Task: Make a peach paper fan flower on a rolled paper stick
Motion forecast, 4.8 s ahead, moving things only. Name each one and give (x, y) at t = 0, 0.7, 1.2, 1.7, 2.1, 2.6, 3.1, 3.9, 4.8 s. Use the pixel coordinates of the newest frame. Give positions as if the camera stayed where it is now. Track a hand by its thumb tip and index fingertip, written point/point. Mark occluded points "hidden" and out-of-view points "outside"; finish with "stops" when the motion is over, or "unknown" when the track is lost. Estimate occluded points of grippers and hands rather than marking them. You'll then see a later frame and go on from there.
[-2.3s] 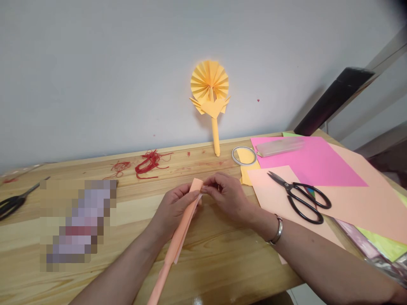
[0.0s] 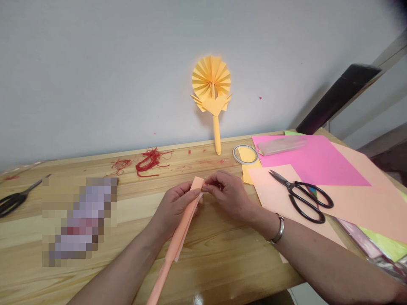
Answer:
peach folded paper fan on a rolled stick: (175, 245) (175, 245) (175, 245) (175, 245) (175, 246) (175, 246) (175, 246) (175, 246) (175, 227)
left hand: (201, 188)/(203, 195) (201, 187)/(203, 194) (202, 188)/(202, 195) (201, 187)/(203, 194) (201, 188)/(202, 196) (202, 187)/(204, 194) (201, 189)/(203, 196) (201, 188)/(202, 197) (174, 171)/(176, 176)
right hand: (206, 185)/(206, 188) (205, 186)/(205, 188) (205, 185)/(206, 188) (206, 185)/(207, 188) (206, 186)/(206, 188) (206, 187)/(208, 190) (206, 185)/(206, 188) (206, 185)/(206, 188) (197, 195)/(194, 198)

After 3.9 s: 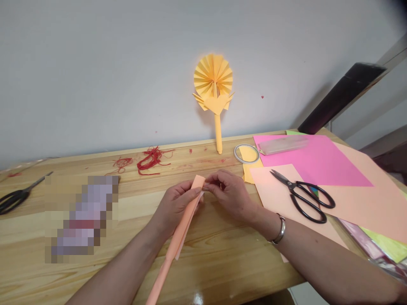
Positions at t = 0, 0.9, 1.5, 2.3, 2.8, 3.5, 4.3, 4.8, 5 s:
peach folded paper fan on a rolled stick: (176, 244) (176, 226) (202, 221) (219, 230) (223, 215) (233, 243) (233, 238) (203, 190) (206, 194)
left hand: (202, 187)/(203, 196) (175, 170)/(177, 174) (184, 175)/(186, 175) (194, 182)/(195, 184) (186, 177)/(188, 181) (204, 188)/(212, 187) (200, 186)/(207, 184) (189, 186)/(194, 186) (193, 190)/(196, 190)
right hand: (207, 184)/(207, 187) (198, 194)/(195, 196) (196, 213)/(207, 213) (214, 231)/(219, 223) (207, 216)/(213, 213) (210, 185)/(206, 188) (207, 180)/(206, 187) (203, 199)/(213, 199) (209, 193)/(218, 197)

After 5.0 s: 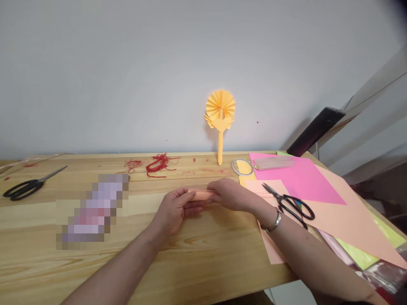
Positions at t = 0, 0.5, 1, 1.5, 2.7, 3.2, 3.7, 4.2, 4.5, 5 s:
peach folded paper fan on a rolled stick: (209, 196) (209, 200) (207, 201) (209, 200) (198, 197) (206, 196) (220, 196) (212, 199) (209, 197) (207, 197)
left hand: (198, 191)/(200, 192) (197, 194)/(199, 195) (201, 197)/(201, 201) (200, 197)/(201, 200) (201, 196)/(206, 197) (199, 196)/(204, 194) (196, 194)/(199, 195) (197, 194)/(200, 196) (194, 192)/(199, 191) (193, 190)/(197, 191)
right hand: (211, 196)/(218, 199) (208, 193)/(211, 203) (210, 196)/(210, 200) (206, 194)/(208, 190) (205, 202)/(199, 202) (205, 197)/(209, 195) (216, 187)/(223, 188) (213, 202)/(213, 203) (212, 199)/(214, 204) (212, 199)/(216, 203)

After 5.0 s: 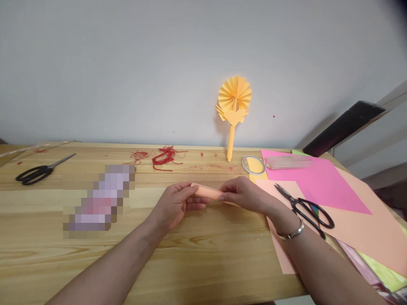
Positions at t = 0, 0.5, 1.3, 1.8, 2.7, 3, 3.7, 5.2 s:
peach folded paper fan on a rolled stick: (216, 195) (224, 198) (200, 192) (202, 196) (201, 194) (201, 194) (200, 197) (203, 198)
left hand: (200, 187)/(205, 188) (202, 190)/(204, 192) (206, 190)/(212, 192) (209, 196)/(216, 195) stops
right hand: (220, 197)/(224, 202) (220, 183)/(217, 184) (207, 186)/(214, 196) (206, 190)/(214, 197) (204, 189)/(214, 199) (205, 189)/(214, 198) (205, 191)/(213, 199) (206, 193)/(214, 200)

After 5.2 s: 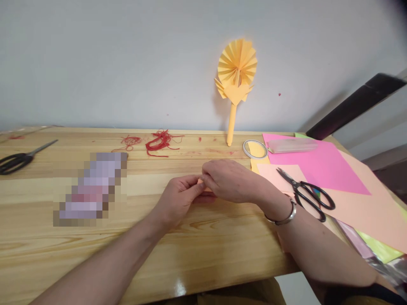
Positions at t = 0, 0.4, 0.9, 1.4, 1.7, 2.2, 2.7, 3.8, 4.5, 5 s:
peach folded paper fan on a rolled stick: (202, 184) (202, 184) (202, 184) (221, 175) (232, 177) (231, 178) (218, 185) (211, 201) (210, 193) (213, 201)
left hand: (210, 182)/(217, 181) (210, 182)/(218, 181) (209, 181)/(217, 181) (199, 173)/(204, 173) (198, 172)/(204, 173) (195, 169)/(198, 163) (210, 178)/(215, 174) (210, 185)/(211, 184) (210, 179)/(212, 183) (186, 160)/(191, 163)
right hand: (205, 179)/(214, 186) (204, 180)/(215, 186) (204, 179)/(214, 186) (225, 171)/(233, 179) (237, 174)/(241, 184) (233, 181)/(237, 183) (213, 180)/(220, 190) (213, 190)/(221, 202) (209, 194)/(216, 202) (209, 196)/(214, 199)

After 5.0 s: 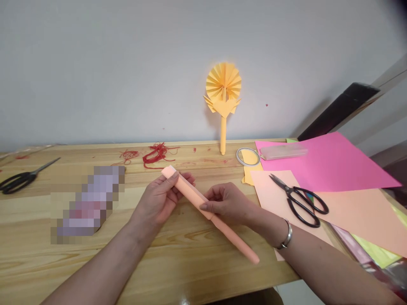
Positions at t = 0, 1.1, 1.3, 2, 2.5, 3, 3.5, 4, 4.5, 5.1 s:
peach folded paper fan on a rolled stick: (206, 211) (202, 201) stops
left hand: (180, 173)/(184, 175) (196, 187)/(201, 188) (196, 187)/(201, 189) (194, 186)/(198, 187) (194, 185)/(197, 187) (194, 185)/(198, 187) (194, 185)/(199, 186) (195, 186)/(199, 187) (195, 185)/(199, 186) (197, 189)/(200, 188)
right hand: (202, 206)/(207, 209) (204, 193)/(206, 201) (205, 194)/(207, 203) (214, 191)/(208, 195) (212, 197)/(206, 197) (211, 195)/(208, 196) (212, 196)/(208, 197) (213, 200)/(209, 202) (212, 194)/(210, 195) (212, 193)/(209, 197)

